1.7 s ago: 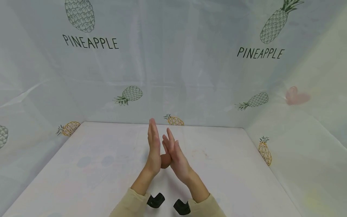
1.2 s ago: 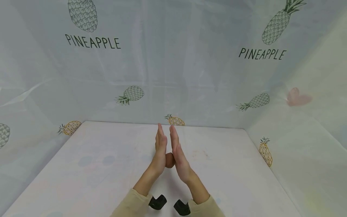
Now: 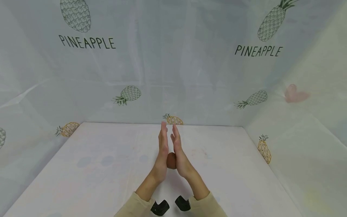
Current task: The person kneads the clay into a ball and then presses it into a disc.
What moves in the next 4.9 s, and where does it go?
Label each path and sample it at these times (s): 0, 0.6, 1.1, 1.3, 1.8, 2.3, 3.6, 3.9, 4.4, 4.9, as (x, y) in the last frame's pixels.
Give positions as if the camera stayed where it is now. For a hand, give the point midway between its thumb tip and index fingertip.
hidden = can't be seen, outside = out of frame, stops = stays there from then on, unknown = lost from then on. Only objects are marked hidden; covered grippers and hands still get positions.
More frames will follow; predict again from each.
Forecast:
brown clay ball: (171, 161) (163, 162) (169, 163) (173, 163) (175, 161) (169, 161) (178, 159) (174, 159) (166, 159) (174, 159)
left hand: (164, 134) (153, 129) (164, 132) (169, 134) (169, 137) (160, 135) (169, 136) (164, 135) (153, 131) (163, 135)
right hand: (176, 132) (168, 137) (175, 134) (181, 131) (187, 130) (176, 133) (192, 128) (187, 130) (180, 132) (189, 129)

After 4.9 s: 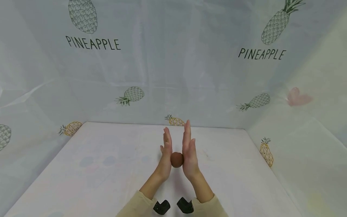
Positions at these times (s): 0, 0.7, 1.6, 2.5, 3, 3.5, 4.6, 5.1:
brown clay ball: (177, 160) (174, 160) (170, 160) (172, 163) (166, 163) (172, 163) (169, 164) (173, 164)
left hand: (166, 136) (163, 133) (161, 132) (164, 132) (156, 129) (165, 133) (159, 131) (165, 134)
right hand: (192, 130) (185, 133) (180, 134) (181, 134) (175, 136) (180, 135) (177, 135) (182, 134)

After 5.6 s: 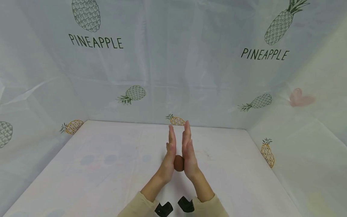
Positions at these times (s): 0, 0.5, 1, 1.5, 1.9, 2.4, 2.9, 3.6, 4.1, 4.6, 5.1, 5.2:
brown clay ball: (179, 163) (173, 163) (171, 162) (174, 162) (179, 163) (183, 163) (177, 163) (174, 161) (181, 162) (177, 162) (170, 161) (169, 161)
left hand: (171, 135) (164, 133) (160, 130) (166, 133) (173, 136) (178, 140) (169, 137) (166, 134) (175, 138) (171, 137) (160, 130) (159, 130)
right hand: (190, 131) (183, 133) (182, 134) (186, 133) (194, 129) (198, 129) (187, 132) (190, 130) (195, 129) (188, 131) (180, 133) (180, 133)

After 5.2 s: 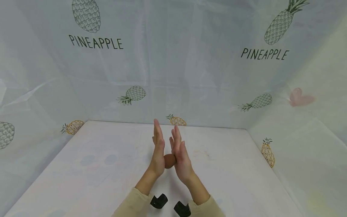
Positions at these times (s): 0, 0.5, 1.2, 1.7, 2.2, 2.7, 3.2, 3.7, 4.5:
brown clay ball: (169, 161) (178, 162) (177, 162) (172, 162) (170, 161) (178, 162) (180, 162) (171, 163) (175, 163)
left hand: (159, 130) (171, 136) (170, 135) (163, 131) (160, 130) (172, 136) (172, 136) (162, 131) (165, 134)
right hand: (181, 133) (189, 131) (186, 132) (181, 134) unknown

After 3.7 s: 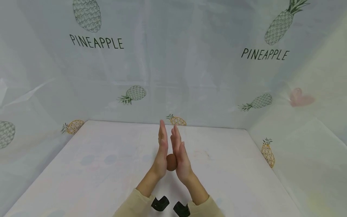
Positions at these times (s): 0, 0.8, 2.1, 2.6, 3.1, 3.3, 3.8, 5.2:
right hand: (180, 134) (186, 132) (179, 134) (187, 131) (186, 132) (182, 133) stops

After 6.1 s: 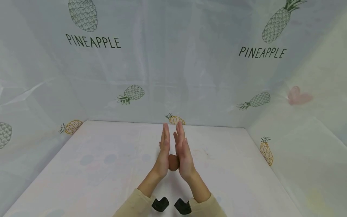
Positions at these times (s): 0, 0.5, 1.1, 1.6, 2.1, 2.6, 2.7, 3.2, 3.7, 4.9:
left hand: (167, 133) (171, 136) (167, 132) (162, 131) (168, 134) (168, 133) (166, 132) (161, 131) (167, 134) (159, 130)
right hand: (184, 130) (188, 129) (180, 132) (180, 132) (185, 131) (182, 131) (180, 132) (178, 133) (185, 131) (176, 134)

